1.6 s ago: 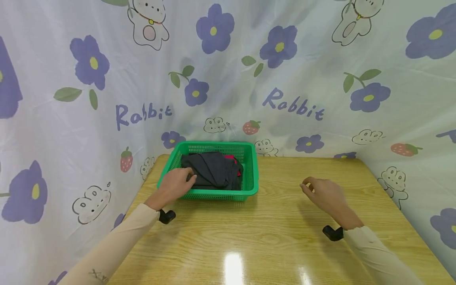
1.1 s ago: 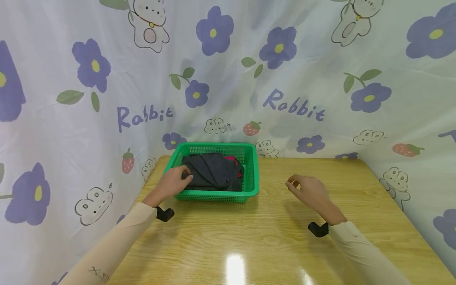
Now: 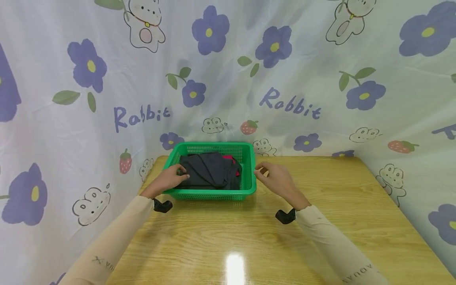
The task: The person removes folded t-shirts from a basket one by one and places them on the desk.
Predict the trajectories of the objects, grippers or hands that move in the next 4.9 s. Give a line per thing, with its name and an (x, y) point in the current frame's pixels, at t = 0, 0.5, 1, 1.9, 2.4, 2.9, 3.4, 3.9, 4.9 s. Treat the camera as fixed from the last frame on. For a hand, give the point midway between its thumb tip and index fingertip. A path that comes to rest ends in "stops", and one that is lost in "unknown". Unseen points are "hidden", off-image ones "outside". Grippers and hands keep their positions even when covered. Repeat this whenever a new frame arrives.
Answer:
left hand: (179, 174) (179, 172) (179, 171) (181, 169) (180, 169) (179, 170) (182, 171) (182, 169) (180, 164)
right hand: (247, 172) (230, 171) (219, 174) (216, 173) (215, 171) (212, 169) (213, 169) (210, 172) (208, 169)

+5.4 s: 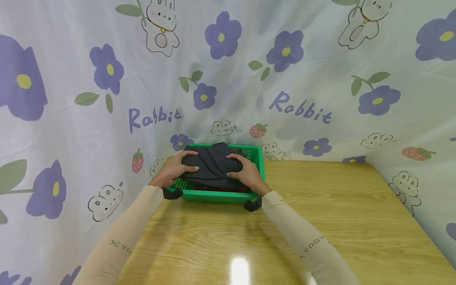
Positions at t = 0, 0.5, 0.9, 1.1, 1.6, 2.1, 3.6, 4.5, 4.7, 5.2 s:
dark gray folded t-shirt: (212, 165) (219, 161) (227, 161) (230, 162) (239, 161) (249, 160) (282, 161) (305, 166) (310, 168) (322, 172)
left hand: (189, 161) (195, 157) (203, 158) (206, 159) (214, 159) (224, 158) (258, 160) (282, 166) (288, 168) (300, 172)
right hand: (219, 166) (226, 162) (233, 162) (237, 163) (246, 162) (257, 161) (290, 164) (314, 170) (318, 171) (330, 176)

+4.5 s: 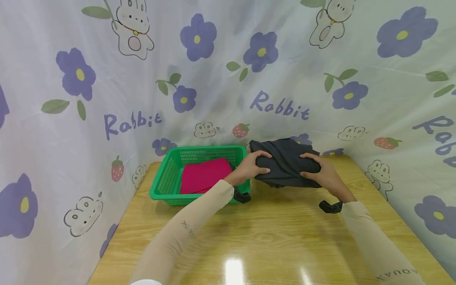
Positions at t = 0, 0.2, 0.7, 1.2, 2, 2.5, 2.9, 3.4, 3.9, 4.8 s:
dark gray folded t-shirt: (286, 162) (291, 164) (303, 167) (310, 170) (314, 174) (314, 177) (312, 178) stops
left hand: (264, 164) (270, 165) (282, 168) (290, 172) (293, 175) (294, 177) (291, 179) (287, 181) (284, 180) (282, 173)
right hand: (294, 165) (299, 167) (310, 170) (318, 173) (321, 176) (322, 179) (320, 180) (323, 181) (325, 180) (307, 169)

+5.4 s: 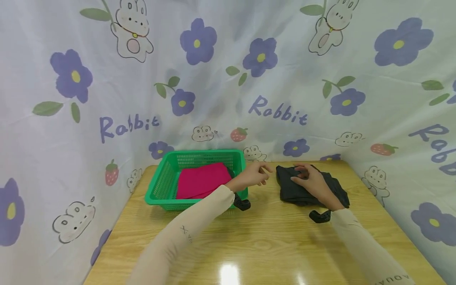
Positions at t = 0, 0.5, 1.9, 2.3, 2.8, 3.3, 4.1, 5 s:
left hand: (264, 175) (245, 173) (196, 170) (185, 169) (179, 171) (182, 174) (183, 176) (183, 178)
right hand: (286, 172) (271, 170) (232, 171) (219, 174) (210, 181) (205, 182) (207, 184) (204, 180)

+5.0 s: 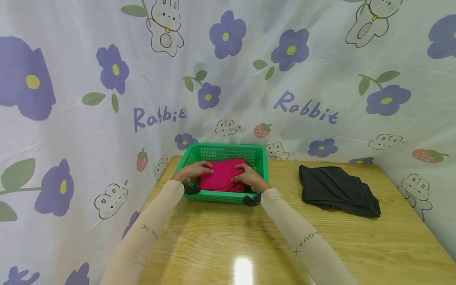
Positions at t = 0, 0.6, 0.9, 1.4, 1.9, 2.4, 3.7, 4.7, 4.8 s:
bright pink folded t-shirt: (224, 176) (223, 176) (222, 176) (223, 176) (224, 176) (223, 177) (230, 172) (249, 173) (252, 174)
left hand: (205, 170) (203, 168) (203, 172) (204, 174) (207, 174) (205, 175) (212, 169) (228, 169) (231, 170)
right hand: (225, 174) (226, 169) (226, 167) (226, 171) (225, 173) (224, 175) (234, 167) (255, 168) (258, 168)

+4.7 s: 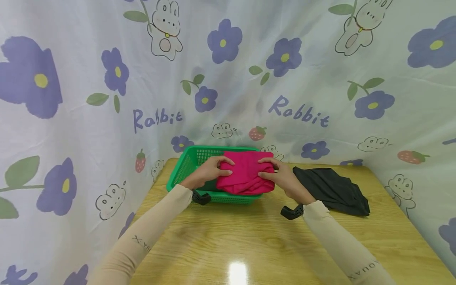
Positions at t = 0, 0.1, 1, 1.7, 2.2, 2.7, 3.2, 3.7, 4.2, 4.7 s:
bright pink folded t-shirt: (246, 173) (248, 173) (268, 181) (281, 189) (292, 197) (302, 207) (308, 218) (311, 225) stops
left hand: (225, 170) (228, 170) (246, 180) (258, 187) (268, 196) (279, 206) (285, 218) (287, 227) (285, 230) (283, 231)
right hand: (251, 168) (254, 169) (274, 179) (288, 187) (300, 196) (311, 207) (317, 218) (319, 224) (320, 228) (320, 229)

